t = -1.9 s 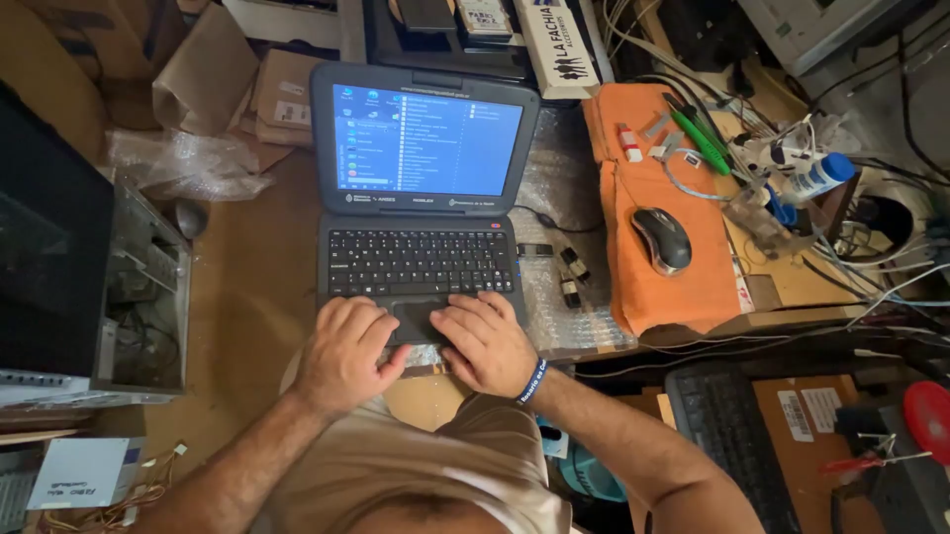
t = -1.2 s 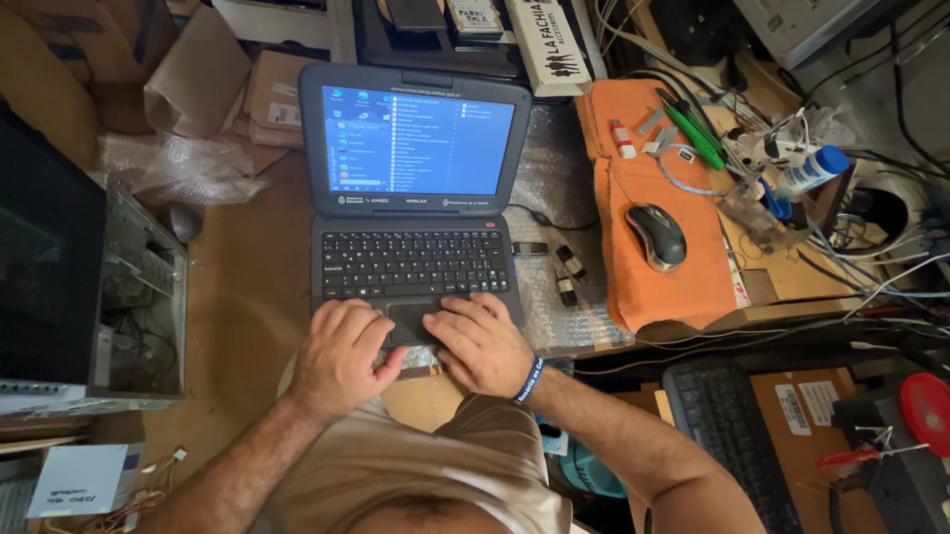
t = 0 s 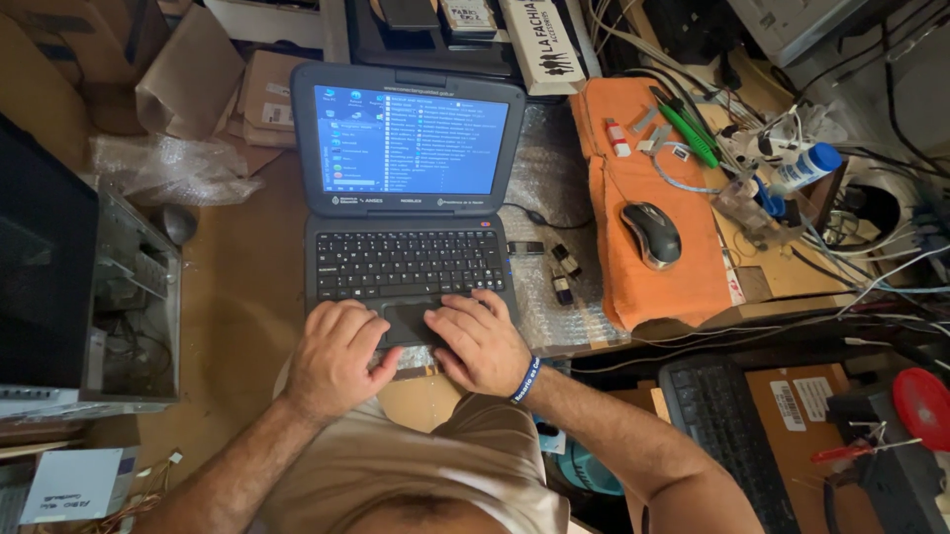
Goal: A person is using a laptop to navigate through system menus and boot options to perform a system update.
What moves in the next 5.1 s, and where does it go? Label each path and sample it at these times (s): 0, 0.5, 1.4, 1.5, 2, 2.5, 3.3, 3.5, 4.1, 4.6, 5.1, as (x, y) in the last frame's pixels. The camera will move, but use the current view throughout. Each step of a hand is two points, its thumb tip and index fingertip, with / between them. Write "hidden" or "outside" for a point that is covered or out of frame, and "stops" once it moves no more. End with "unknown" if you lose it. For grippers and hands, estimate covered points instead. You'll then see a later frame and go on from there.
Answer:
left hand: (396, 345)/(385, 325) (398, 346)/(386, 325) (396, 345)/(385, 325) (395, 345)/(385, 325) (397, 344)/(385, 323) (396, 343)/(382, 325) (392, 344)/(383, 326) (392, 344)/(383, 325) (391, 343)/(376, 335) (392, 343)/(368, 345) (390, 343)/(369, 346)

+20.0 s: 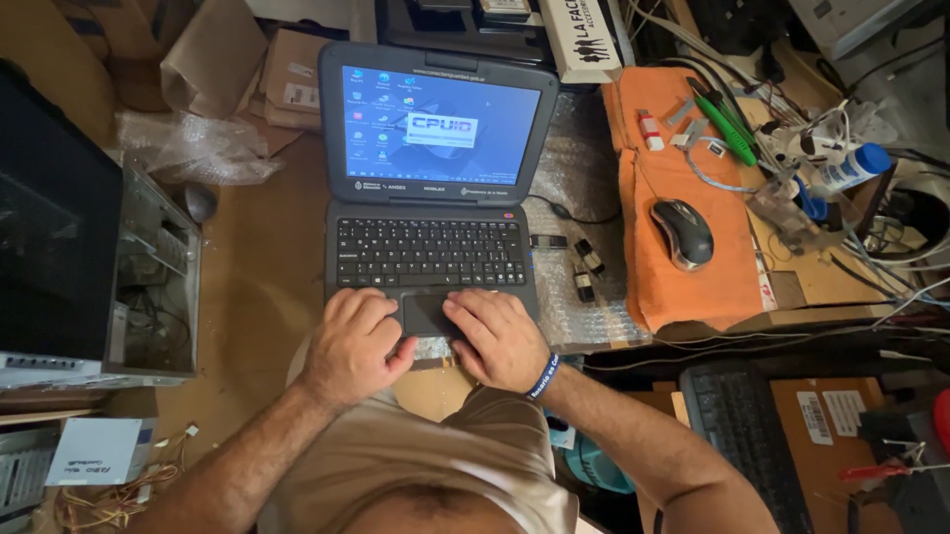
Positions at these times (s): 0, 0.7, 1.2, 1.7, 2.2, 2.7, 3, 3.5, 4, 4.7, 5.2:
left hand: (412, 335)/(388, 337) (410, 334)/(388, 337) (412, 335)/(388, 337) (412, 335)/(388, 337) (412, 335)/(388, 337) (413, 334)/(389, 336) (413, 332)/(389, 334) (416, 333)/(390, 334) (416, 332)/(401, 320) (417, 330)/(407, 315) (413, 331)/(410, 315)

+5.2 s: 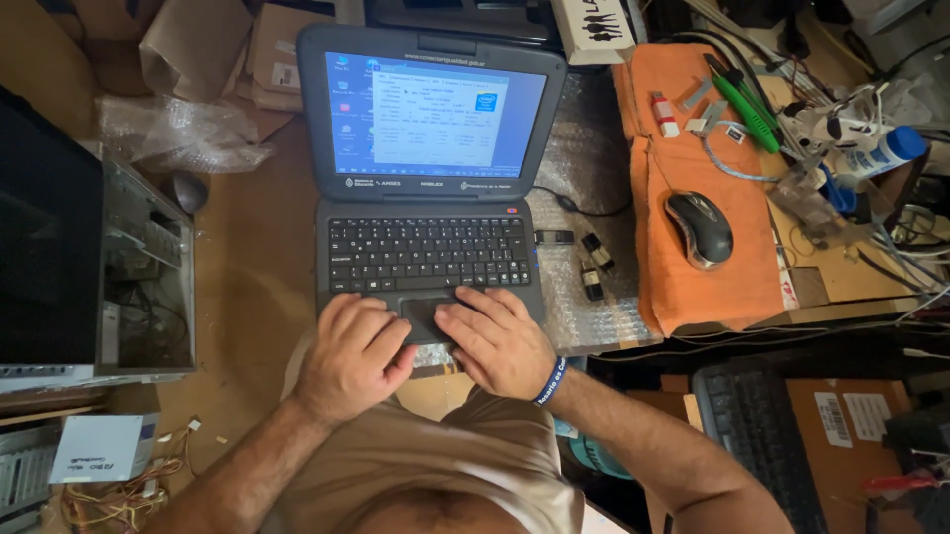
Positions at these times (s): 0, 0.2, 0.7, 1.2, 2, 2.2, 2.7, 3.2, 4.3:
left hand: (411, 341)/(407, 325) (411, 341)/(409, 328) (413, 341)/(409, 325) (412, 340)/(408, 324) (411, 340)/(408, 324) (411, 340)/(408, 324) (412, 340)/(409, 325) (411, 340)/(407, 324) (412, 342)/(389, 348)

